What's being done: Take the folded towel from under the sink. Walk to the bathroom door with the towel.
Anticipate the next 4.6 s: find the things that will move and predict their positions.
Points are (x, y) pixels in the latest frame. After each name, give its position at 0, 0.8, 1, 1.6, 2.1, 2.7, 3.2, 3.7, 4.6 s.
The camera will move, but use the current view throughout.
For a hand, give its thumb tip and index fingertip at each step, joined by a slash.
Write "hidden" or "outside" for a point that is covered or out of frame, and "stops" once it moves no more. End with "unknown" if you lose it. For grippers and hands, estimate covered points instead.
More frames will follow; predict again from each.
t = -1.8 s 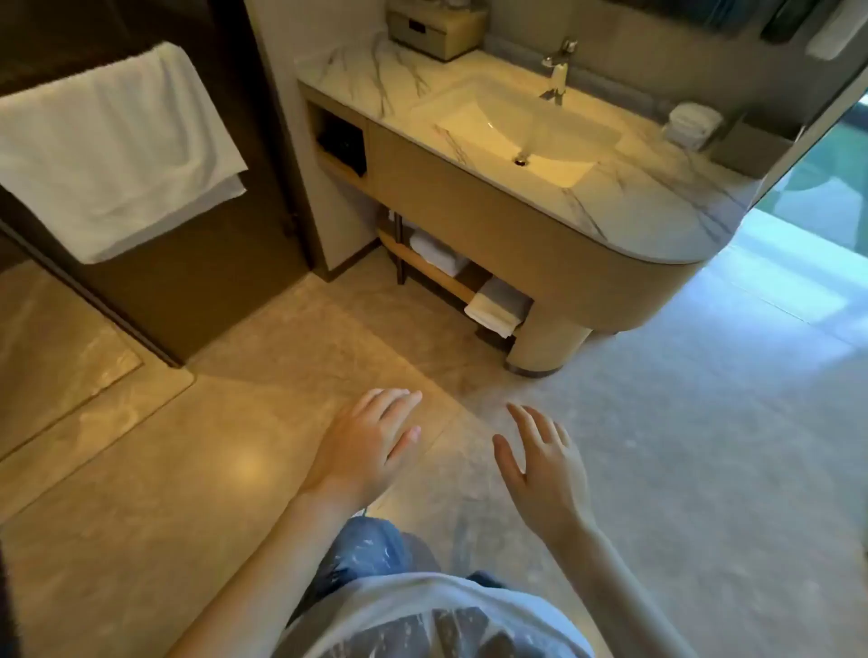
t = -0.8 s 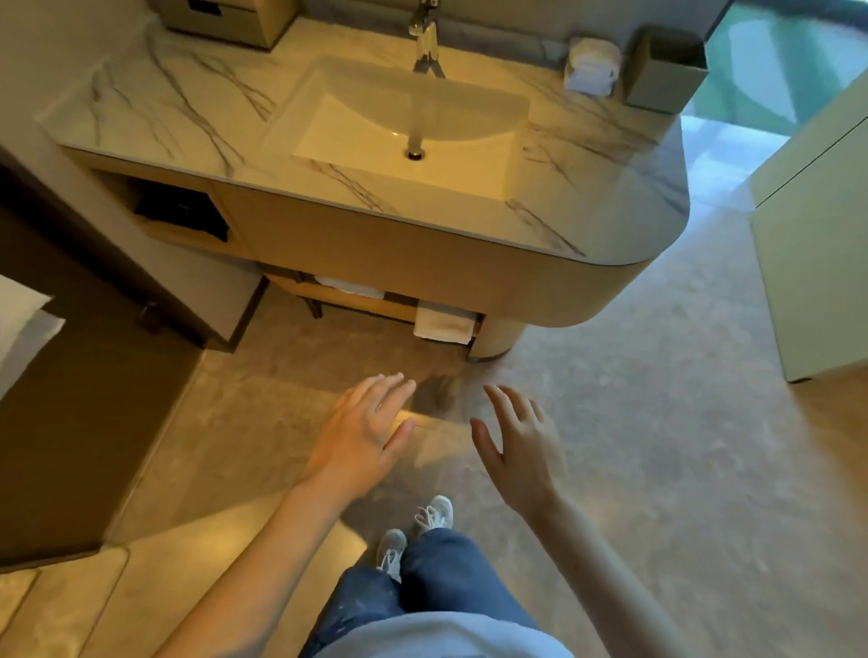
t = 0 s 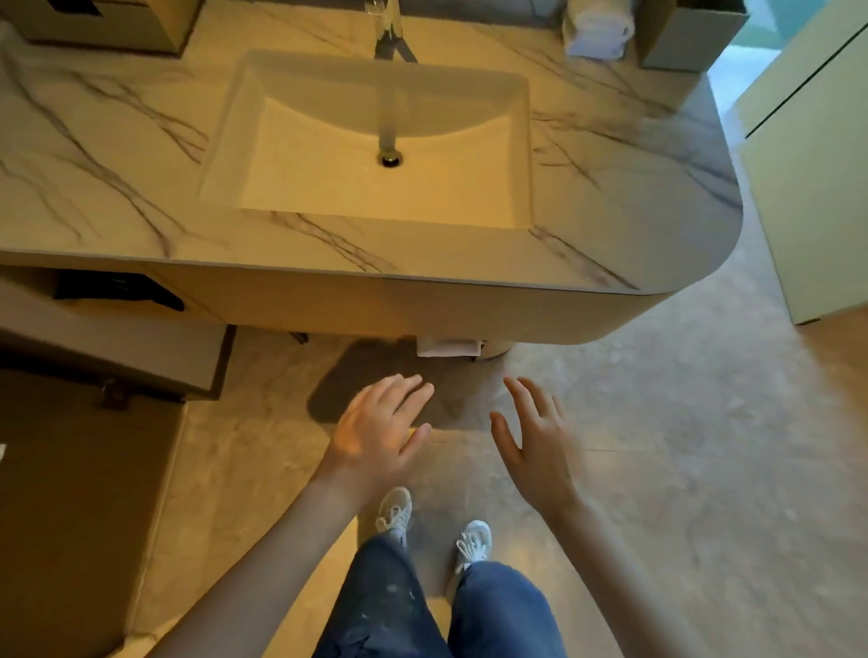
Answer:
white towel: (449, 347) (449, 347) (449, 347) (444, 333) (443, 349) (436, 404) (435, 451) (359, 333) (62, 211)
left hand: (423, 423)/(423, 391) (435, 379)/(437, 360) (433, 375)/(435, 357) (434, 349)/(434, 335) (429, 362)/(426, 350) (415, 427)/(416, 398) (403, 507)/(392, 443) (316, 423)/(275, 334) (146, 329)/(3, 293)
right hand: (496, 410)/(508, 385) (458, 376)/(464, 356) (455, 374)/(461, 355) (466, 342)/(471, 329) (456, 364)/(465, 352) (452, 431)/(457, 410) (475, 509)/(478, 455) (437, 424)/(446, 346) (221, 237)/(157, 179)

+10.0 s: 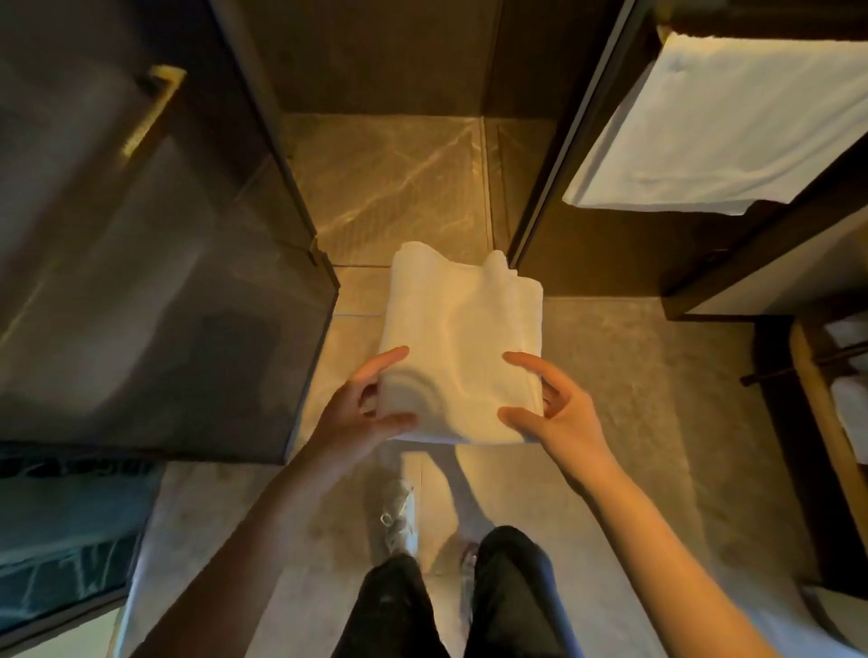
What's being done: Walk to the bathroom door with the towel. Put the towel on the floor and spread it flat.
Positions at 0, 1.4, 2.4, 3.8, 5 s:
white towel: (461, 347) (448, 356) (447, 357) (436, 362) (418, 362)
left hand: (417, 420)/(405, 351) (439, 362)/(434, 343) (442, 354)/(439, 337) (431, 343)/(435, 327) (406, 361)/(407, 347)
right hand: (502, 413)/(506, 360) (461, 355)/(465, 339) (462, 358)/(473, 343) (439, 367)/(432, 355) (419, 361)/(416, 347)

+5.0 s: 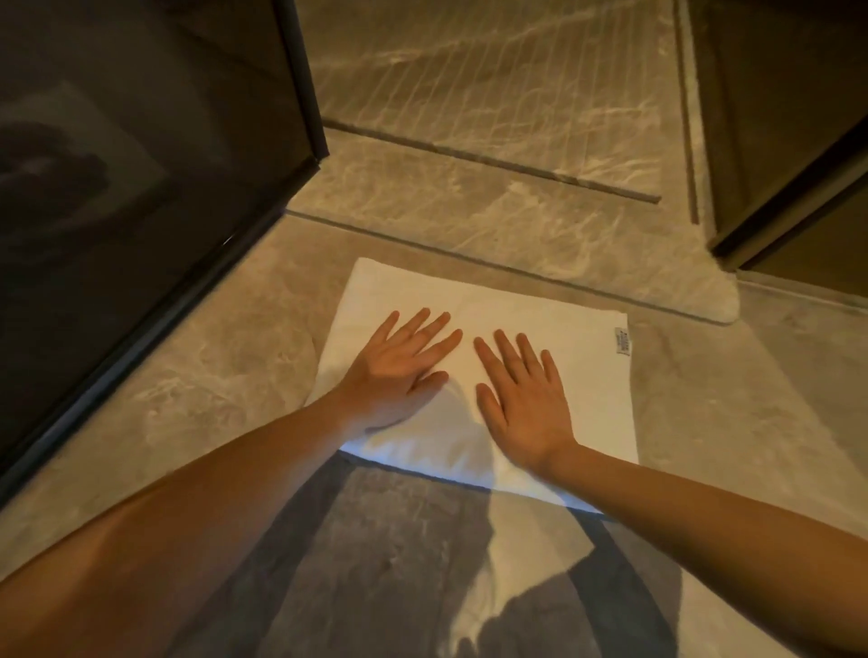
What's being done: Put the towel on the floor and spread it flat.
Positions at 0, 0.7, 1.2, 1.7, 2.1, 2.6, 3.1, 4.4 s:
white towel: (477, 385) (465, 387) (420, 381) (427, 383) (424, 384) (424, 385) (427, 386) (427, 402)
left hand: (441, 374)/(454, 332) (414, 394)/(434, 356) (399, 416)/(383, 363) (344, 426)/(344, 374) (303, 429)/(308, 376) (303, 438)/(312, 387) (291, 454)/(304, 397) (325, 453)/(396, 393)
right hand: (482, 384)/(480, 340) (492, 389)/(509, 340) (444, 364)/(438, 314) (416, 439)/(423, 370) (417, 438)/(426, 370) (417, 440)/(424, 370) (417, 439)/(424, 370) (382, 327)/(388, 325)

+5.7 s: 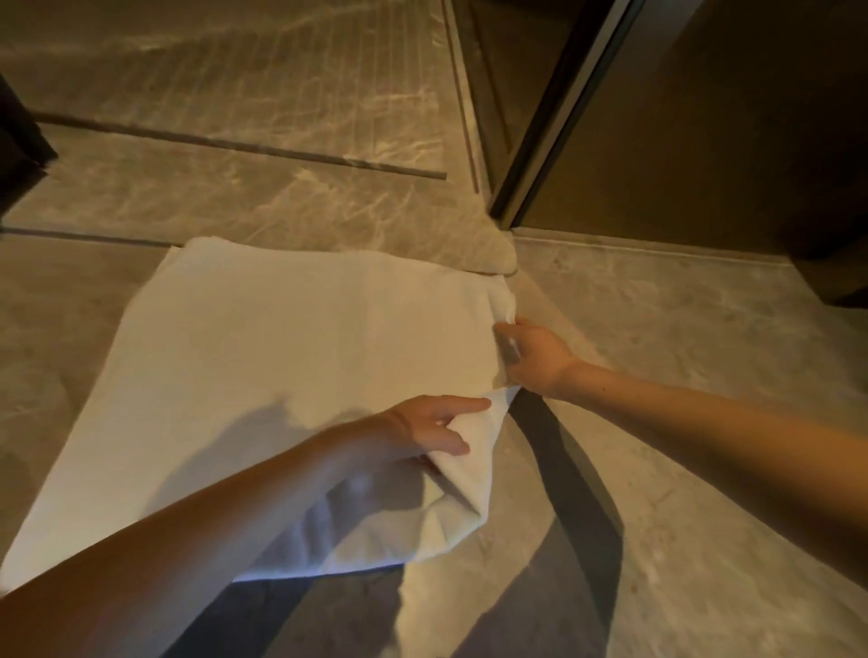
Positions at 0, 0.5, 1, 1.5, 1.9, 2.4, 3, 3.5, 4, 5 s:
white towel: (305, 393) (326, 398) (316, 469) (279, 468) (191, 458) (170, 460) (160, 460) (146, 466) (130, 460) (168, 491)
left hand: (466, 452)/(488, 410) (347, 367)/(366, 326) (334, 440)/(295, 391) (239, 421)/(246, 371) (87, 421)/(87, 368) outside outside outside outside (212, 499)/(280, 407)
right hand: (504, 370)/(496, 343) (386, 357)/(416, 317) (343, 387)/(320, 334) (275, 427)/(271, 367) (139, 421)/(123, 363) (122, 411)/(108, 356) (115, 410)/(107, 355) (15, 357)/(12, 322) (3, 367)/outside (340, 334)/(302, 217)

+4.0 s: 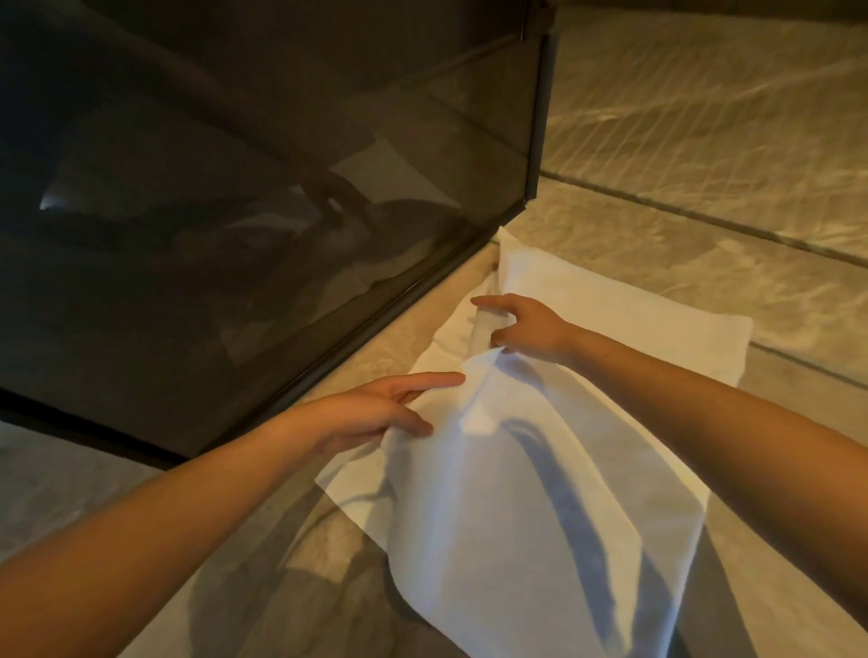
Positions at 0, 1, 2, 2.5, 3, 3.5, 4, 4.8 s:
white towel: (549, 441) (597, 488) (698, 481) (673, 477) (657, 470) (639, 483) (644, 481) (688, 498)
left hand: (431, 430)/(465, 384) (634, 518)/(721, 476) outside outside outside outside outside outside
right hand: (493, 337)/(475, 304) (808, 436)/(814, 308) outside outside outside outside outside outside

